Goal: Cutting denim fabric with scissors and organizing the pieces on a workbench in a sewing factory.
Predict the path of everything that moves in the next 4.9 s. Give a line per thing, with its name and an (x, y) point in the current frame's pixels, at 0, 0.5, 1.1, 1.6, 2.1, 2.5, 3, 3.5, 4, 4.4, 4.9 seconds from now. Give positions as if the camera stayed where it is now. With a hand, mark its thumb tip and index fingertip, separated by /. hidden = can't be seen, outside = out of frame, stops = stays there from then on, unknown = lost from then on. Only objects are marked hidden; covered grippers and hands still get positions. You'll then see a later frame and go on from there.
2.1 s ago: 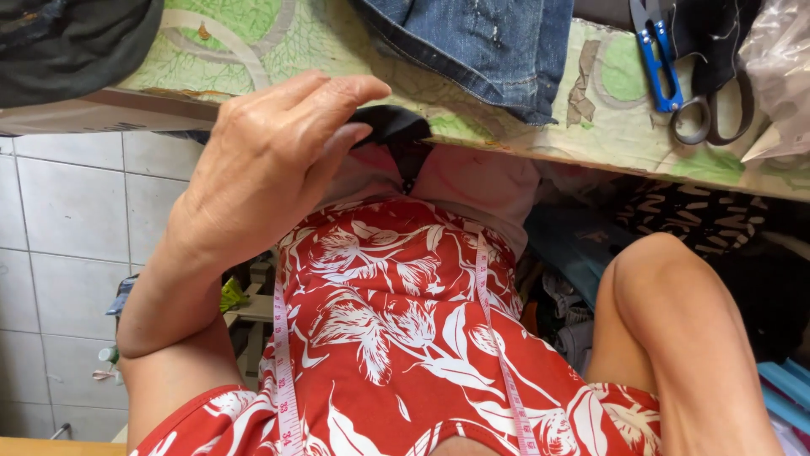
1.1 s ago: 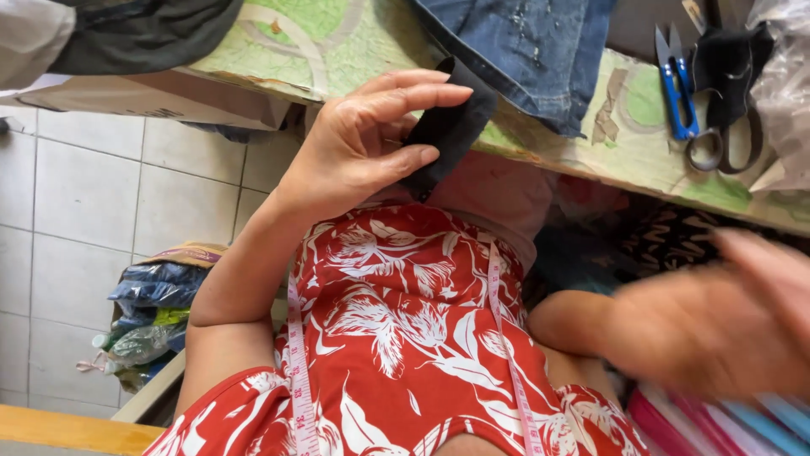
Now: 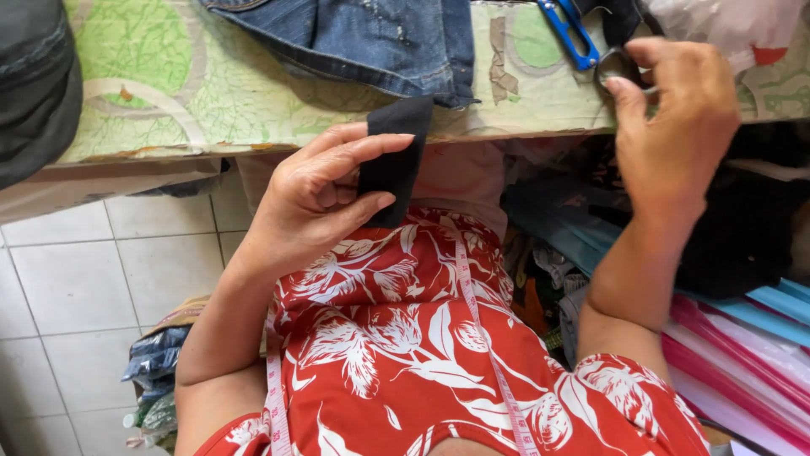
small black fabric piece: (396, 158) (366, 178) (362, 17) (353, 21) (320, 78) (326, 82) (361, 107) (365, 110) (379, 132) (391, 151) (420, 172)
large dark metal scissors: (623, 53) (674, 25) (696, 87) (717, 65) (736, 46) (580, 90) (489, 188) (468, 194) (453, 191) (433, 203) (446, 223)
black fabric scrap with white stitching: (618, 15) (631, 4) (632, 79) (592, 43) stops
left hand: (391, 196)/(401, 141) (360, 179)/(381, 153) (391, 62)/(371, 7) (373, 58)/(369, 20) (320, 74)/(312, 17) (335, 83)/(347, 37) (364, 125)/(372, 61) (377, 144)/(386, 60) (379, 168)/(404, 107) (391, 187)/(415, 129) (407, 221)/(439, 155)
right hand: (615, 79)/(635, 49) (677, 37)/(679, 30) (706, 145)/(700, 128) unknown

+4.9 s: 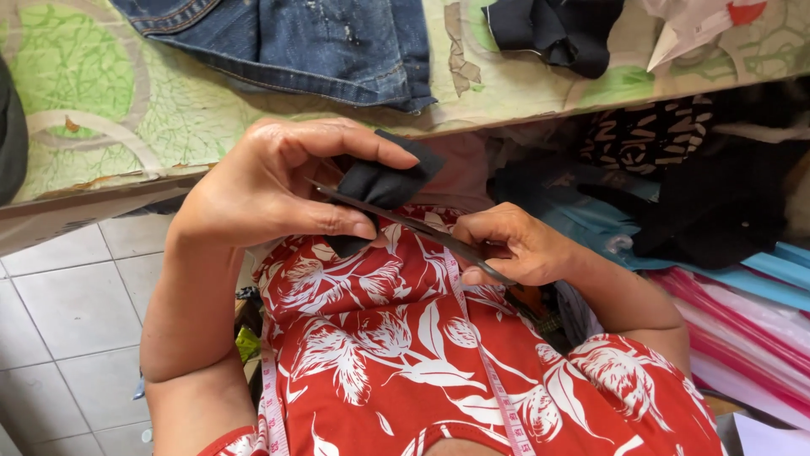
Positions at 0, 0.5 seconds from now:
small black fabric piece: (383, 185) (409, 192)
left hand: (375, 237)/(403, 164) (404, 238)/(437, 169)

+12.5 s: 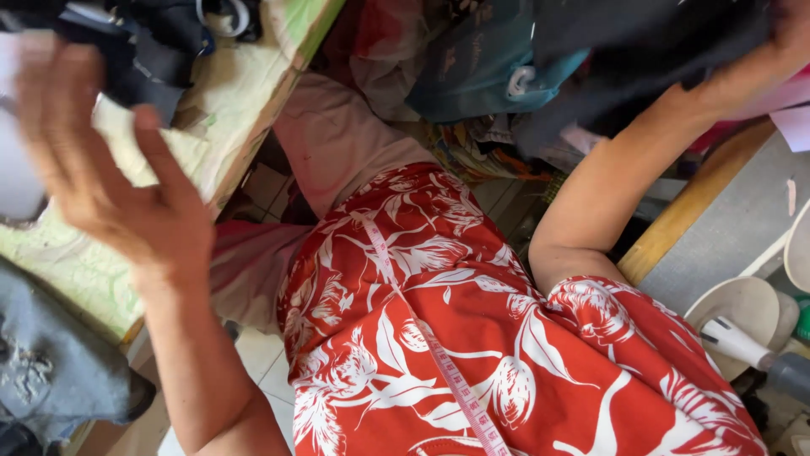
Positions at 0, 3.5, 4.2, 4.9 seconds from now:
large black denim garment: (639, 63) (162, 259) (159, 258) (160, 287)
left hand: (132, 113)/(81, 56) (68, 328)/(101, 310) (185, 350)/(77, 315) (173, 378)/(55, 361)
right hand: outside/(769, 5) (147, 161)/(122, 136) (134, 162)/(65, 129) (151, 186)/(80, 152)

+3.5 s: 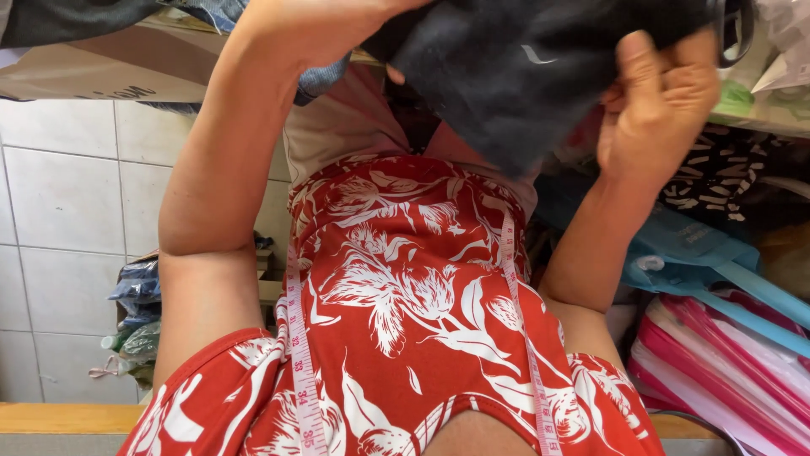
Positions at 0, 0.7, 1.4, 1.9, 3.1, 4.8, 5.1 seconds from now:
large dark metal scissors: (734, 32) (734, 32) (734, 32) (734, 32) (734, 32) (753, 71) (590, 148)
large black denim garment: (532, 70) (561, 74) (522, 82) (517, 92) (523, 86) (506, 44) (516, 43)
left hand: (444, 6)/(454, 27) (449, 124)/(494, 19) (430, 128)/(458, 18) (464, 109)/(486, 60) (516, 50)/(484, 62) (457, 29)/outside (479, 40)/outside
right hand: (627, 32)/(657, 9) (642, 26)/outside (596, 38)/outside (520, 106)/(588, 36) (589, 56)/(594, 36) (732, 123)/(733, 109) (565, 213)/(567, 218)

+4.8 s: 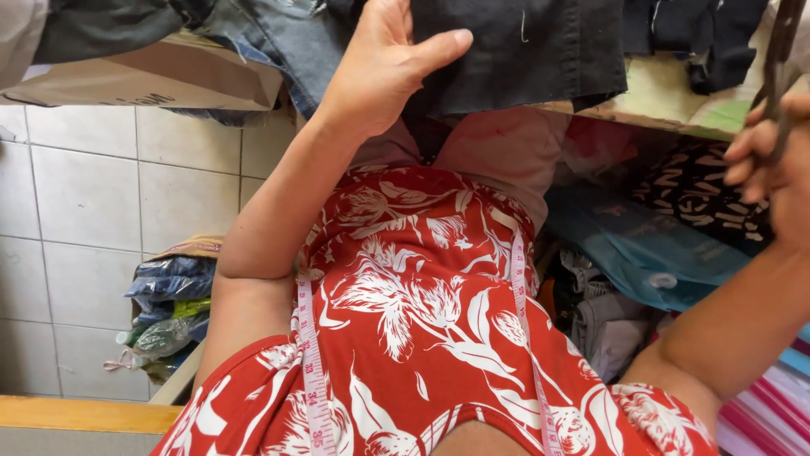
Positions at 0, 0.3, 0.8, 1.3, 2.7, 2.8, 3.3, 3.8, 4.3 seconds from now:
large dark metal scissors: (775, 82) (601, 157) (533, 197) (539, 149) (545, 135) (549, 130) (540, 126) (542, 106) (556, 68)
large black denim garment: (519, 51) (529, 51) (534, 59) (527, 61) (514, 54) (514, 56) (511, 37) (508, 25) (505, 20)
left hand: (471, 35)/(469, 3) (492, 46)/outside (500, 51)/outside (494, 54)/outside (500, 74)/outside (501, 78)/(467, 8) (509, 20)/outside (505, 40)/outside (504, 53)/(487, 11)
right hand: (752, 135)/(753, 121) (575, 221)/(578, 227) (552, 254)/(538, 260) (549, 220)/(529, 227) (546, 207)/(533, 218) (552, 203)/(534, 211) (527, 202)/(531, 214) (523, 189)/(533, 199) (544, 158)/(537, 171)

